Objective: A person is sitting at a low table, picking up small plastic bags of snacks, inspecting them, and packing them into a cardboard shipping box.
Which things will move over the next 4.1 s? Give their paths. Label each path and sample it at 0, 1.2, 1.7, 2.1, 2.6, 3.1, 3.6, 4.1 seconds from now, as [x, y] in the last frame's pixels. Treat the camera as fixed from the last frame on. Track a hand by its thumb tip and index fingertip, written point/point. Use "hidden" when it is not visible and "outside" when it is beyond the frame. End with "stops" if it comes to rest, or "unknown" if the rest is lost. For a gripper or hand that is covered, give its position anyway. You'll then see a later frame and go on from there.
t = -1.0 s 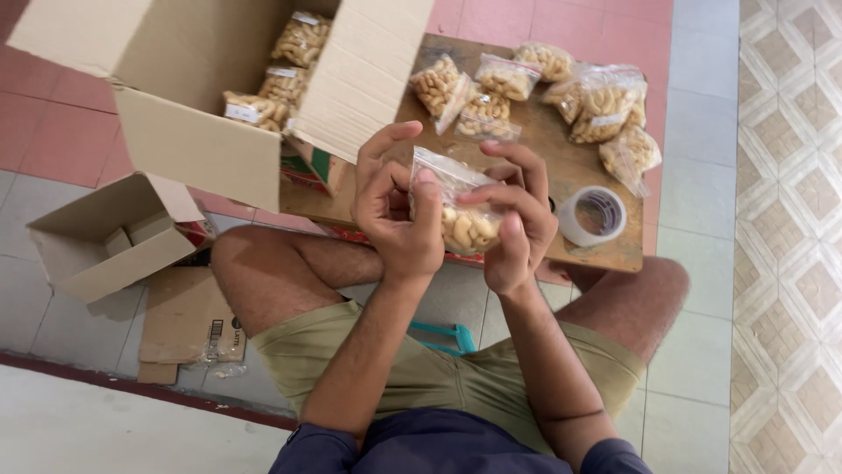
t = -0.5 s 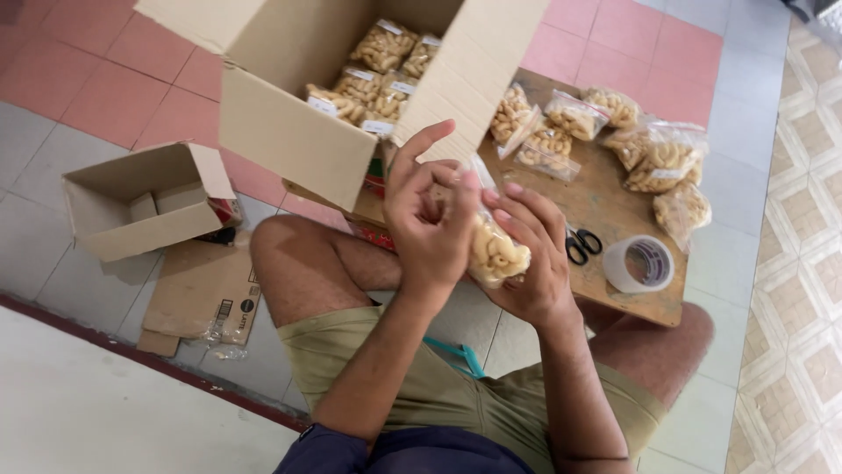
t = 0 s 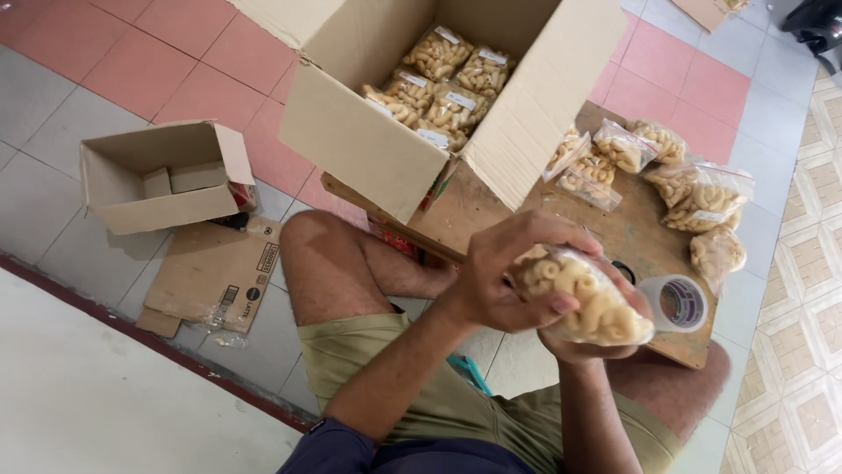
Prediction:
small clear plastic bag of snacks: [581, 295] [538, 214] [431, 27] [418, 67] [409, 74] [410, 69] [418, 75] [418, 75]
left hand: [574, 310]/[584, 252] [393, 170]/[484, 135] [406, 127]/[404, 117] [414, 136]/[409, 123] [412, 133]/[407, 121] [409, 134]/[406, 122] [411, 131]/[410, 119] [413, 113]/[404, 120]
right hand: [538, 298]/[583, 265] [529, 245]/[532, 170] [426, 40]/[421, 13] [402, 79]/[415, 51] [398, 85]/[401, 48] [404, 61]/[408, 29] [614, 117]/[609, 75] [660, 295]/[653, 291]

